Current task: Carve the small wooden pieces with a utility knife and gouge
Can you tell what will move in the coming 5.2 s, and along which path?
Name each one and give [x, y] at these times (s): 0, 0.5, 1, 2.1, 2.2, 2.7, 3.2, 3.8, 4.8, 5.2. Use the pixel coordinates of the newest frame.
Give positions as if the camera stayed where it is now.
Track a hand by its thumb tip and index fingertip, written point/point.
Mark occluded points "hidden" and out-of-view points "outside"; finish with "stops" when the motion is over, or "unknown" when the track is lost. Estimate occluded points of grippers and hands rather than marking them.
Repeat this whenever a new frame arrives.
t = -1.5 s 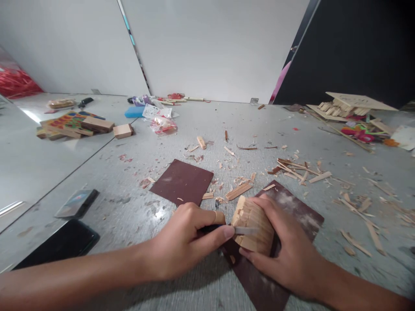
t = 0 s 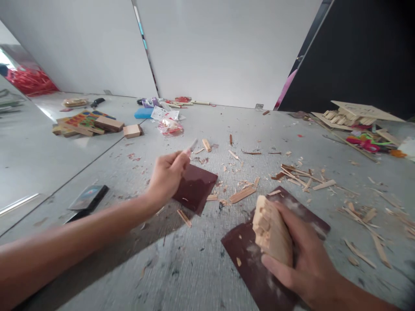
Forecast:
blue-handled utility knife: [187, 154] [216, 199] [199, 207] [198, 225] [204, 218] [234, 227] [234, 220] [233, 237] stops
pale carved wooden block: [272, 232] [256, 216] [255, 221] [258, 230] [252, 215] [265, 214] [261, 218] [255, 216] [254, 226] [259, 217]
left hand: [201, 162]/[190, 183] [223, 196]/[208, 217] [202, 200]/[194, 204] [210, 228]/[198, 232] [218, 216]/[208, 227] [234, 229]/[232, 228] [235, 222]/[244, 199] [234, 236]/[255, 209] [228, 230]/[249, 200] [240, 251]/[248, 225]
right hand: [255, 245]/[261, 201] [259, 224]/[253, 206] [252, 227]/[246, 224] [269, 208]/[261, 207] [269, 206]/[265, 204] [273, 216]/[276, 214] [255, 248]/[255, 201] [248, 249]/[248, 199] [255, 255]/[258, 189] [261, 251]/[260, 189]

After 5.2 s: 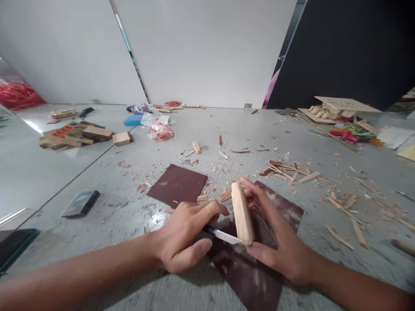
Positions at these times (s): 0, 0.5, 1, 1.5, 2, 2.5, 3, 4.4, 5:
blue-handled utility knife: [216, 232] [228, 227] [231, 232] [229, 239] [231, 251] [215, 199] [231, 247] [232, 256] [222, 220]
pale carved wooden block: [242, 213] [246, 225] [250, 226] [248, 238] [249, 235] [247, 249] [250, 227] [250, 229] [251, 240]
left hand: [219, 244]/[230, 221] [228, 225]/[225, 239] [233, 235]/[225, 251] [234, 243]/[222, 259] [238, 252]/[225, 270] [220, 203]/[204, 222] [237, 244]/[220, 265] [237, 257]/[215, 272] [225, 216]/[205, 235]
right hand: [244, 244]/[242, 186] [247, 262]/[236, 194] [247, 254]/[239, 196] [245, 261]/[237, 208] [244, 259]/[237, 205] [249, 274]/[234, 215] [241, 259]/[240, 200] [243, 261]/[240, 203] [244, 267]/[241, 205]

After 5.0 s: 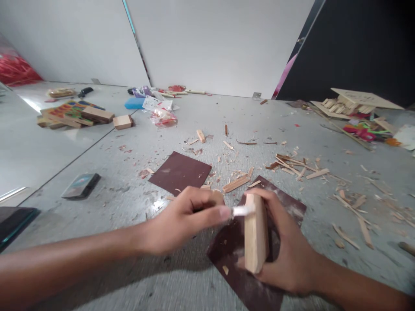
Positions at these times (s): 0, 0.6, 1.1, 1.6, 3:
blue-handled utility knife: [228, 212] [239, 259] [241, 263] [231, 223] [214, 181]
pale carved wooden block: [255, 233] [257, 229] [259, 233] [261, 242] [256, 232]
left hand: [232, 208]/[209, 226] [248, 266]/[219, 273] [250, 271]/[218, 276] [232, 213]/[211, 234] [218, 181]/[201, 201]
right hand: [246, 259]/[247, 198] [245, 254]/[248, 195] [246, 265]/[249, 200] [252, 278]/[246, 206] [245, 250]/[251, 195]

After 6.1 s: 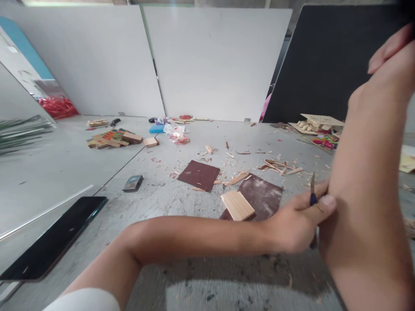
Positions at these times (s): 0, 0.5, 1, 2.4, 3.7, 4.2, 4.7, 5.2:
blue-handled utility knife: [313, 199] [293, 213] [231, 208] [240, 219] [248, 223] stops
pale carved wooden block: [237, 206] [237, 206] [241, 205] [267, 222] [263, 226] stops
left hand: [339, 205]/[347, 189] [315, 222]/[324, 226] [237, 219]/[243, 205] [248, 228]/[249, 213] [253, 224]/[238, 226] [252, 231]/[236, 230] [255, 226]/[238, 226] [254, 227]/[237, 227]

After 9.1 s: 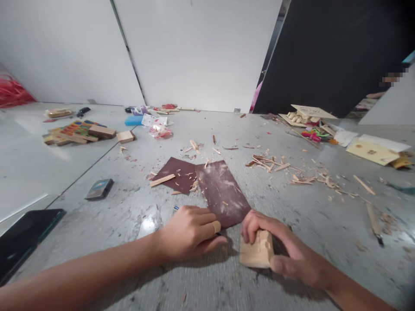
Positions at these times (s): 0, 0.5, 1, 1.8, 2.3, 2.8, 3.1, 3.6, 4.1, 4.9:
blue-handled utility knife: [219, 235] [218, 233] [220, 233] [220, 234] [219, 229] [219, 235] [220, 236] [219, 237] [220, 239] [226, 243]
pale carved wooden block: [256, 250] [258, 244] [258, 242] [259, 239] [259, 233] [267, 229] [266, 230] [261, 230] [246, 235] [242, 244]
left hand: [226, 239]/[211, 240] [223, 237]/[211, 242] [225, 236]/[214, 241] [225, 237]/[214, 242] [224, 233]/[215, 237] [226, 241]/[214, 245] [226, 239]/[215, 245] [226, 239]/[215, 245] [232, 248]/[215, 244] [234, 246]/[215, 239]
right hand: [270, 262]/[255, 247] [268, 255]/[246, 236] unknown

